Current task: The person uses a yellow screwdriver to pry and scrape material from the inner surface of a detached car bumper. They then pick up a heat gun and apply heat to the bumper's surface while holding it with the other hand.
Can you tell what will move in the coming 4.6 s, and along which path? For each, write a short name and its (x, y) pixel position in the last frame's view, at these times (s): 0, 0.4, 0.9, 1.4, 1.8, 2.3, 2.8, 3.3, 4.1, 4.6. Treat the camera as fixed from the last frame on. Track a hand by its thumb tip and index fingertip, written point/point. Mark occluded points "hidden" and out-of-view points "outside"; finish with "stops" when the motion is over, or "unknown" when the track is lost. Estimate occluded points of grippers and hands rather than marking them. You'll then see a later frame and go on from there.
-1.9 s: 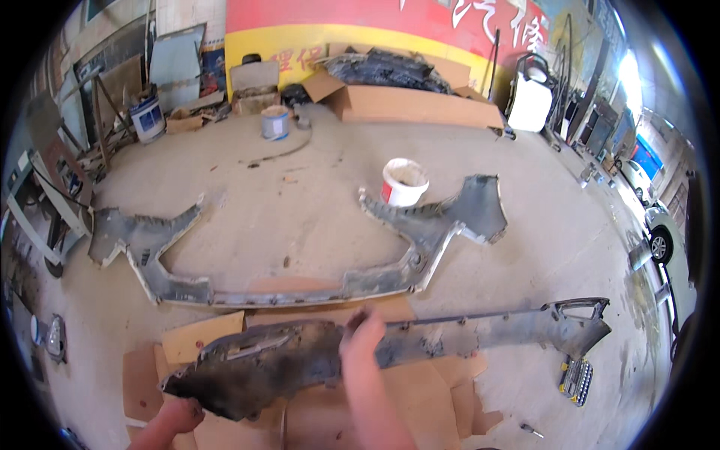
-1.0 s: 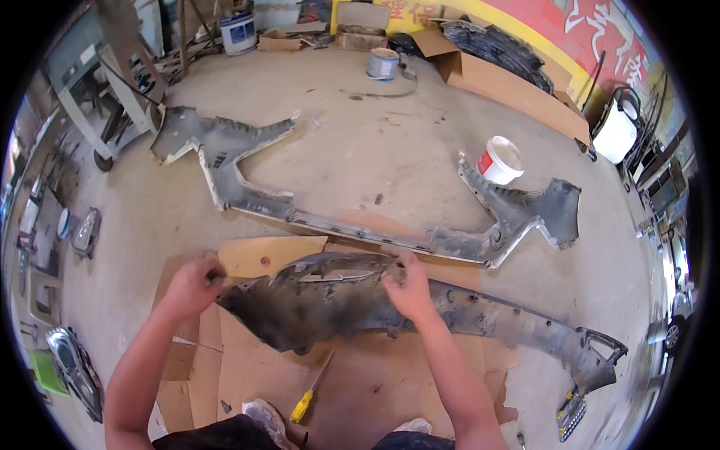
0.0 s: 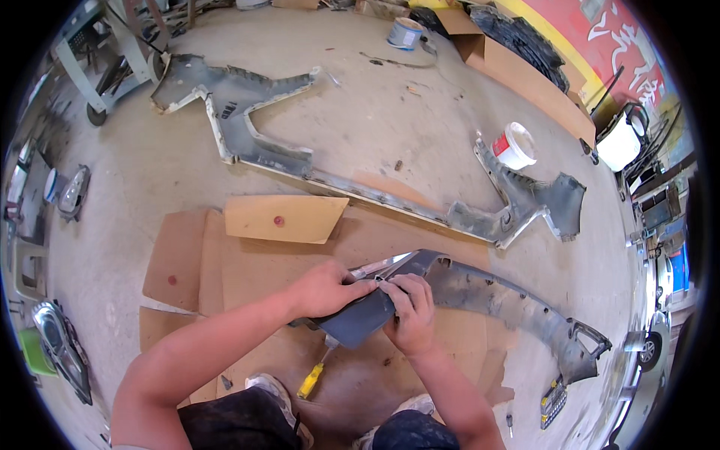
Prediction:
long dark gray plastic bumper panel: (444, 283) (452, 284) (459, 287) (464, 289) (459, 288) (418, 314) (419, 314) (410, 313) (409, 324) (416, 329)
chrome fog light trim bezel: (374, 270) (382, 286) (376, 305) (375, 310) (375, 303) (376, 289) (380, 288) (389, 286) (372, 296) (376, 302)
left hand: (374, 285)/(356, 295) (384, 284)/(363, 296) (412, 305)/(386, 306) (411, 310)/(381, 307) (334, 296)/(335, 273) (294, 310)/(317, 272) (314, 301)/(325, 267) (323, 264)/(332, 255) (347, 284)/(340, 259) (349, 290)/(338, 271)
right hand: (389, 303)/(388, 284) (394, 322)/(392, 305) (389, 338)/(389, 330) (391, 347)/(390, 335) (391, 280)/(398, 262) (414, 240)/(418, 232) (419, 234)/(422, 227) (432, 221)/(428, 221) (400, 250)/(407, 238) (400, 255)/(408, 243)

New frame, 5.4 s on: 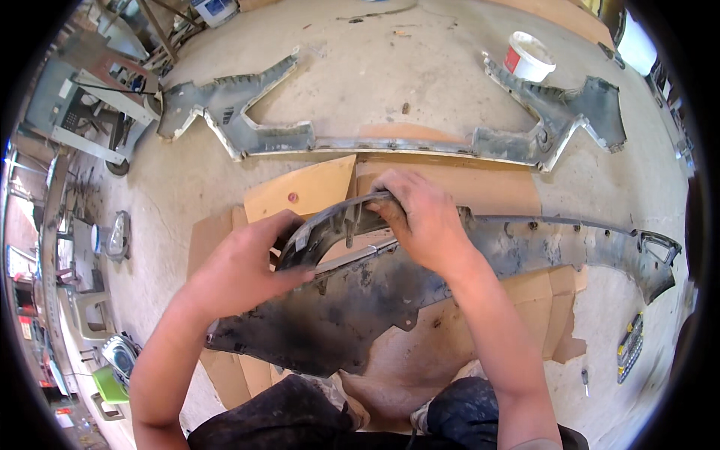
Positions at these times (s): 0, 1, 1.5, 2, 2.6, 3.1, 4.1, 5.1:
long dark gray plastic bumper panel: (416, 279) (410, 262) (428, 253) (465, 252) (459, 252) (461, 258) (444, 235) (439, 234)
yellow-handled screwdriver: (365, 353) (365, 353) (365, 353) (365, 353) (365, 353) (365, 353) (365, 353) (434, 355)
chrome fog light trim bezel: (358, 255) (369, 235) (364, 231) (367, 243) (368, 245) (369, 246) (369, 232) (368, 216)
left hand: (307, 274)/(301, 232) (301, 205)/(305, 208) (275, 182)/(268, 180) (259, 237)/(250, 183) (263, 248)/(244, 214) (260, 257)/(247, 219) (284, 210)/(281, 201) (283, 159)/(284, 164)
right hand: (374, 206)/(383, 190) (386, 142)/(398, 148) (458, 193)/(471, 159) (434, 206)/(434, 175) (427, 205)/(435, 177) (426, 201)/(439, 176) (365, 385)/(355, 374) (411, 362)/(419, 358)

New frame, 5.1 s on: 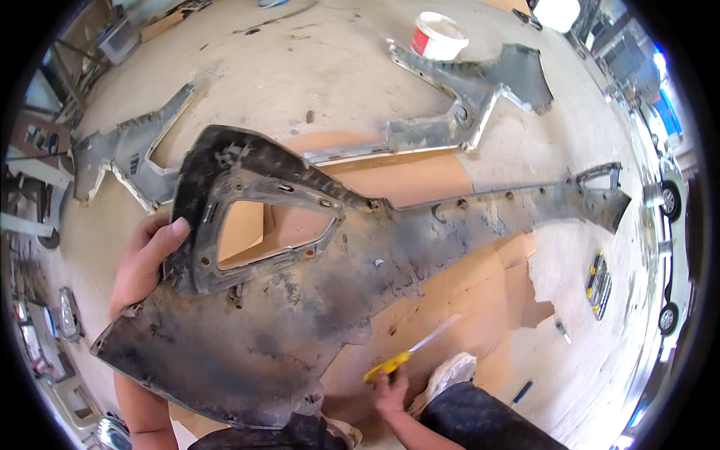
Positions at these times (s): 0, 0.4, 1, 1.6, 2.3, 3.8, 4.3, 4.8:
long dark gray plastic bumper panel: (366, 256) (359, 258) (360, 265) (331, 273) (294, 294) (318, 286) (320, 271) (331, 268)
yellow-handled screwdriver: (401, 359) (485, 303) (409, 243) (421, 284) (333, 440) (385, 289) (421, 304) (411, 328)
chrome fog light trim bezel: (287, 252) (291, 259) (293, 265) (276, 258) stops
left hand: (178, 222)/(186, 220) (191, 244)/(203, 236) (179, 255)/(188, 239) (196, 264)/(204, 259) (205, 260)/(200, 279) (212, 277)/(197, 287) (208, 280)/(212, 272) (206, 292)/(213, 270)
right hand: (380, 372)/(387, 365) (470, 294)/(476, 277) (397, 226)/(397, 220) (423, 271)/(423, 261) (398, 421)/(414, 415) (446, 257)/(414, 258) (440, 283)/(430, 287) (421, 302)/(422, 310)

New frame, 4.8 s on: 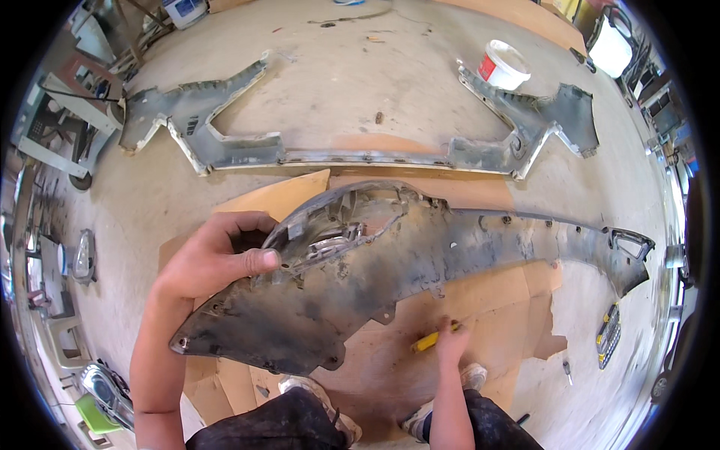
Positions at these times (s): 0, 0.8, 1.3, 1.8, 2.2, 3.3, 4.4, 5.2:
long dark gray plastic bumper panel: (405, 261) (441, 258) (455, 266) (487, 200) (449, 224) (421, 239) (375, 274) (381, 277)
left hand: (281, 262)/(285, 243) (281, 318)/(274, 279) (267, 337)/(265, 328) (259, 356)/(248, 332) (274, 357)/(258, 328) (261, 333)/(261, 309) (268, 351)/(270, 329) (302, 321)/(283, 271)
right hand: (448, 314)/(446, 322) (499, 256)/(484, 248) (484, 259)/(481, 257) (533, 195)/(525, 185) (590, 157)/(582, 154) (561, 188)/(553, 165) (517, 205)/(502, 194) (444, 268)/(433, 242)

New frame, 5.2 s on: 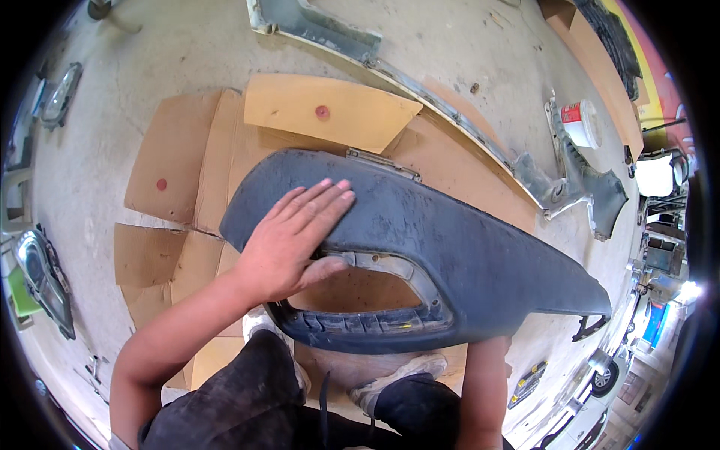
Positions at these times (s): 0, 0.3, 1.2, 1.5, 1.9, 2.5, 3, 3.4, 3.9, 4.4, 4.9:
long dark gray plastic bumper panel: (450, 253) (452, 256) (429, 226) (414, 219) (398, 222) (450, 260) (504, 274) (537, 276) (635, 337) (647, 369) (635, 390)
yellow-handled screwdriver: (427, 313) (427, 313) (427, 313) (427, 313) (427, 313) (428, 321) (430, 328) (560, 337) (630, 388) hidden (640, 405)
left hand: (345, 269)/(345, 195) (313, 316)/(308, 260) (310, 346)/(307, 292) (311, 346)/(310, 294) (310, 350)/(312, 302) (313, 363)/(308, 301) (361, 347)/(351, 301) (333, 339)/(315, 296) unknown
right hand: (495, 270)/(491, 239) (408, 340)/(399, 306) (330, 348)/(322, 340) (338, 353)/(334, 331) (339, 364)/(332, 336) (437, 303)/(433, 290) (451, 304)/(452, 299) (564, 326)/(557, 311) (638, 377)/(641, 362) unknown

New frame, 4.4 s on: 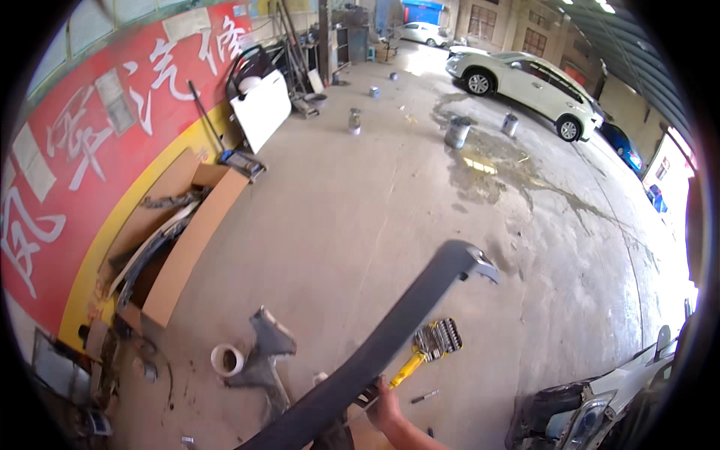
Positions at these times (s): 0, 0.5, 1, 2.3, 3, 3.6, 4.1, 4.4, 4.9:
long dark gray plastic bumper panel: (371, 358) (440, 261) (422, 169) (421, 77) (419, 68) (418, 61) (419, 63) (417, 60) (409, 53)
yellow-handled screwdriver: (399, 377) (452, 265) (461, 165) (447, 67) (443, 66) (443, 61) (442, 64) (437, 60) (425, 54)
left hand: outside (257, 343)/(248, 334) (301, 195)/(296, 193) (377, 88)/(373, 86) (389, 68)/(386, 67) (397, 60)/(395, 58) (398, 61)/(397, 61) (396, 57)/(394, 57) (388, 49)/(386, 48)
right hand: (380, 377)/(364, 376) (439, 262)/(429, 259) (455, 169)/(446, 167) (449, 73)/(446, 75) (444, 70)/(441, 71) (446, 65)/(444, 67) (443, 67)/(441, 68) (437, 63)/(434, 65) (424, 56)/(422, 57)

